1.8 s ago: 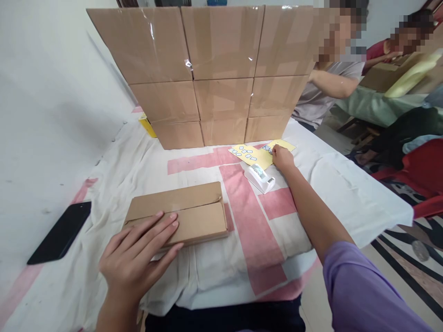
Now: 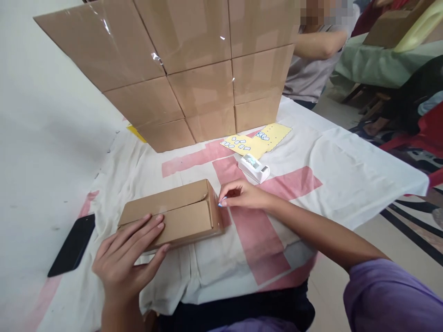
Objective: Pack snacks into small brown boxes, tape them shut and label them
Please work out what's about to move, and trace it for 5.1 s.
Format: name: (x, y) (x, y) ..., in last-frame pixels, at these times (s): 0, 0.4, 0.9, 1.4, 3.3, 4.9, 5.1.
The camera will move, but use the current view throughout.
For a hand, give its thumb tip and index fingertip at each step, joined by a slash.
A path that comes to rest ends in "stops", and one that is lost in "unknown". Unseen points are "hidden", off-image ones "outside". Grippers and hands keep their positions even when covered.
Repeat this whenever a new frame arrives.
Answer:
small brown cardboard box: (171, 215) (173, 213) (172, 214) (173, 215) (306, 96) stops
small brown cardboard box: hidden hidden hidden hidden (117, 115) (173, 226) (174, 234)
yellow snack box: (136, 134) (136, 134) (136, 134) (136, 134) (136, 134) (115, 184) (147, 185)
small blue-edged label sticker: (221, 203) (219, 210) (217, 206) (217, 209) (313, 106) stops
left hand: (162, 235)/(164, 225) (163, 235)/(165, 224) (164, 241)/(165, 227) (164, 241)/(165, 227) (115, 168)/(115, 166) (40, 219)/outside (88, 214)/(63, 192)
right hand: (220, 205)/(220, 203) (218, 214)/(218, 212) (216, 213)/(208, 187) (218, 214)/(209, 190) (219, 104)/(220, 80) (213, 162)/(210, 177) (217, 169)/(207, 178)

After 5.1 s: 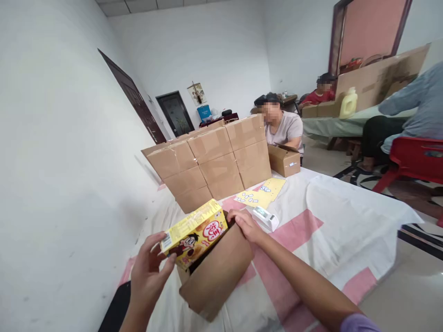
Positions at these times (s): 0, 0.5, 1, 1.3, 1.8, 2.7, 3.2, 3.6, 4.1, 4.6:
yellow snack box: (195, 234) (209, 240) (210, 239) (211, 239) (209, 240) (222, 246) (221, 246) (220, 246) stops
left hand: (175, 249)/(167, 236) (201, 264)/(190, 253) (199, 268)/(199, 242) (199, 266)/(202, 237) (202, 276)/(202, 237) (207, 288)/(217, 261) unknown
right hand: (236, 217)/(230, 225) (238, 219)/(234, 225) (237, 219)/(234, 225) (239, 218)/(235, 224) (239, 221)/(235, 228) stops

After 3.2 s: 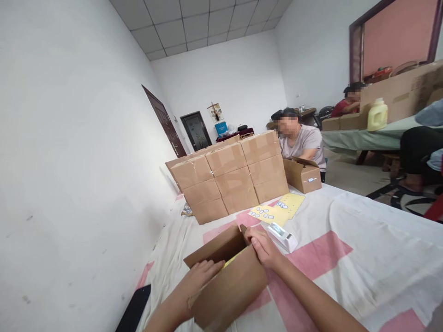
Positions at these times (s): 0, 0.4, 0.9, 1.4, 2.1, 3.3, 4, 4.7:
small brown cardboard box: (227, 278) (227, 276) (226, 275) (223, 271) (221, 271) (222, 284) (221, 277) (221, 281)
right hand: (252, 237)/(250, 245) (252, 238)/(250, 246) (251, 239)/(248, 246) (251, 238)/(247, 245) (252, 238)/(242, 235) (245, 252)/(233, 238) (285, 231)/(287, 234) (281, 233)/(284, 233)

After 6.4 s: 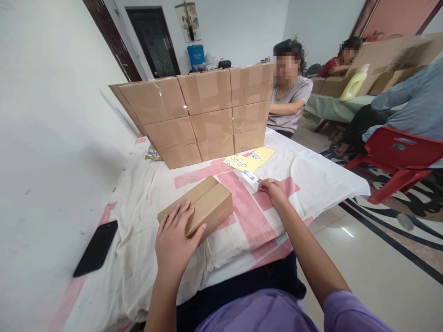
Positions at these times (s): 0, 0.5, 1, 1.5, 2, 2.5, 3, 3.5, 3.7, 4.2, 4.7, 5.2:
small brown cardboard box: (197, 209) (196, 209) (196, 208) (198, 208) (198, 208) (197, 208) (195, 209) (196, 209) (196, 208) (197, 209) (198, 208) (205, 214)
strip of clear tape: hidden hidden hidden hidden hidden hidden hidden hidden hidden (257, 187) (256, 182) (199, 200)
right hand: (259, 183)/(269, 187) (258, 182)/(270, 186) (257, 181)/(270, 186) (258, 182)/(265, 185) (256, 181)/(268, 185) (258, 182)/(262, 183) (259, 183)/(263, 184) (258, 183)/(267, 186) (258, 183)/(267, 187) (259, 185)/(268, 187) (262, 179)/(262, 187) (204, 197)/(210, 199)

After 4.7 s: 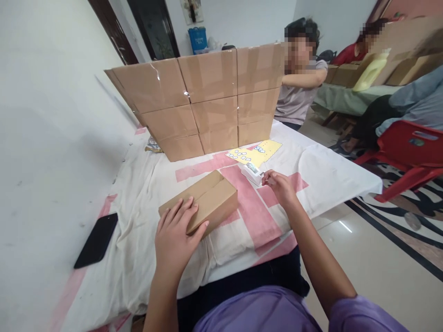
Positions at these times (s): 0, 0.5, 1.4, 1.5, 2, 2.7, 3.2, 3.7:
small brown cardboard box: (199, 204) (207, 210) (206, 208) stops
strip of clear tape: (263, 178) (201, 196) (197, 203) (198, 204) (196, 206) (201, 201) (202, 201) (205, 195)
right hand: (269, 174)/(269, 183) (206, 193)/(213, 196) (193, 202)/(201, 206) (193, 203)/(200, 207) (196, 204)/(204, 200) (200, 202)/(203, 196) (196, 200)/(199, 181) (206, 184)/(215, 174)

